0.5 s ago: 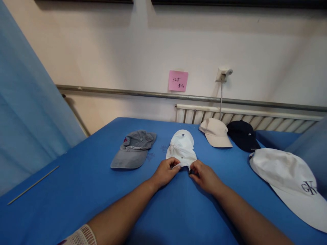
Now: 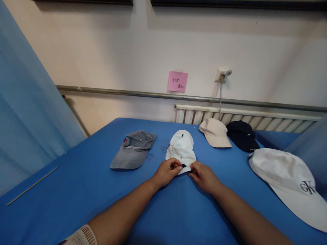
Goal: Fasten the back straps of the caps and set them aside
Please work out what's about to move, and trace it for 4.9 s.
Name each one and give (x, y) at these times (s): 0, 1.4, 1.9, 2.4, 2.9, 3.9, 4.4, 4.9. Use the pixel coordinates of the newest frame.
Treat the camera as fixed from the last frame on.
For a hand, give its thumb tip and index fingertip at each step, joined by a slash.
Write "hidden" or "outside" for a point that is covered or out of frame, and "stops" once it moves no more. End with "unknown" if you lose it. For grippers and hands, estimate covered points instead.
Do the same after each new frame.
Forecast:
left hand: (182, 169)/(182, 167) (184, 173)/(186, 173) (184, 174)/(187, 175) (185, 172)/(188, 172) (185, 172)/(189, 171) (185, 171)/(187, 172) stops
right hand: (192, 174)/(192, 173) (193, 166)/(193, 167) (192, 167)/(192, 168) (192, 168)/(191, 169) (191, 171)/(192, 169) (191, 171)/(191, 170) (191, 172)/(192, 170) (190, 175)/(189, 169)

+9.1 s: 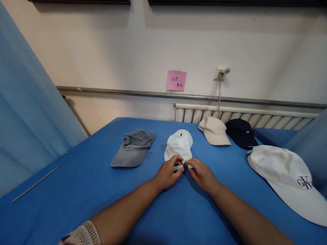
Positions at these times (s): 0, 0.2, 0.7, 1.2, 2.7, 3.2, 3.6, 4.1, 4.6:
left hand: (183, 170)/(184, 163) (180, 169)/(183, 165) (182, 169)/(183, 163) (181, 167)/(183, 162) (181, 167)/(184, 163) (186, 170)/(185, 162) (182, 162)/(177, 157) (182, 161)/(176, 157) (184, 164)/(179, 158)
right hand: (190, 169)/(184, 165) (191, 170)/(185, 164) (188, 171)/(183, 169) (189, 169)/(185, 166) (188, 169)/(185, 166) (187, 169)/(181, 165) (195, 160)/(195, 156) (188, 165)/(189, 162) (188, 166)/(189, 159)

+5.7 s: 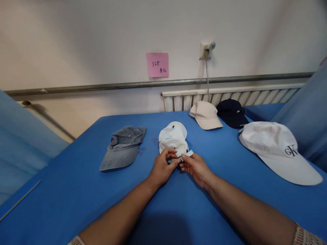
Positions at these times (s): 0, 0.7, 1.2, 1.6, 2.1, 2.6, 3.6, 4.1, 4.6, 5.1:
right hand: (181, 155)/(181, 156) (184, 153)/(185, 157) (180, 157)/(185, 155) (180, 157)/(186, 154) (179, 157)/(182, 158) (179, 157)/(183, 159) (178, 157)/(183, 160) (184, 154)/(183, 159) (181, 156)/(181, 158) (189, 148)/(190, 145)

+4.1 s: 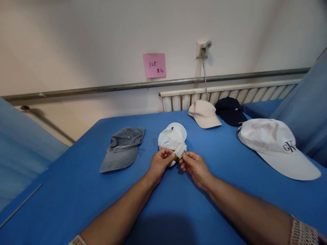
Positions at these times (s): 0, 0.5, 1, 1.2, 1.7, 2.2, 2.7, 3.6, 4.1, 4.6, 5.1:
small white cap with dark emblem: (173, 140) (172, 140) (172, 141) (176, 138) (181, 138) (181, 139) (181, 142) (180, 142) stops
left hand: (177, 154)/(174, 155) (179, 160)/(177, 149) (178, 160)/(179, 152) (173, 155)/(177, 150) (167, 152)/(169, 144) (171, 153)/(175, 148) (176, 160)/(180, 151) (177, 159)/(179, 154) (172, 159)/(174, 159) (177, 162)/(178, 162) (175, 160)/(178, 159)
right hand: (183, 154)/(182, 159) (180, 156)/(180, 158) (188, 148)/(189, 144) (190, 148)/(192, 140) (184, 157)/(179, 149) (183, 152)/(179, 151) (184, 151)/(183, 152) (182, 156)/(182, 159) (181, 161)/(178, 159) (180, 159)/(180, 158) (184, 159)/(183, 157)

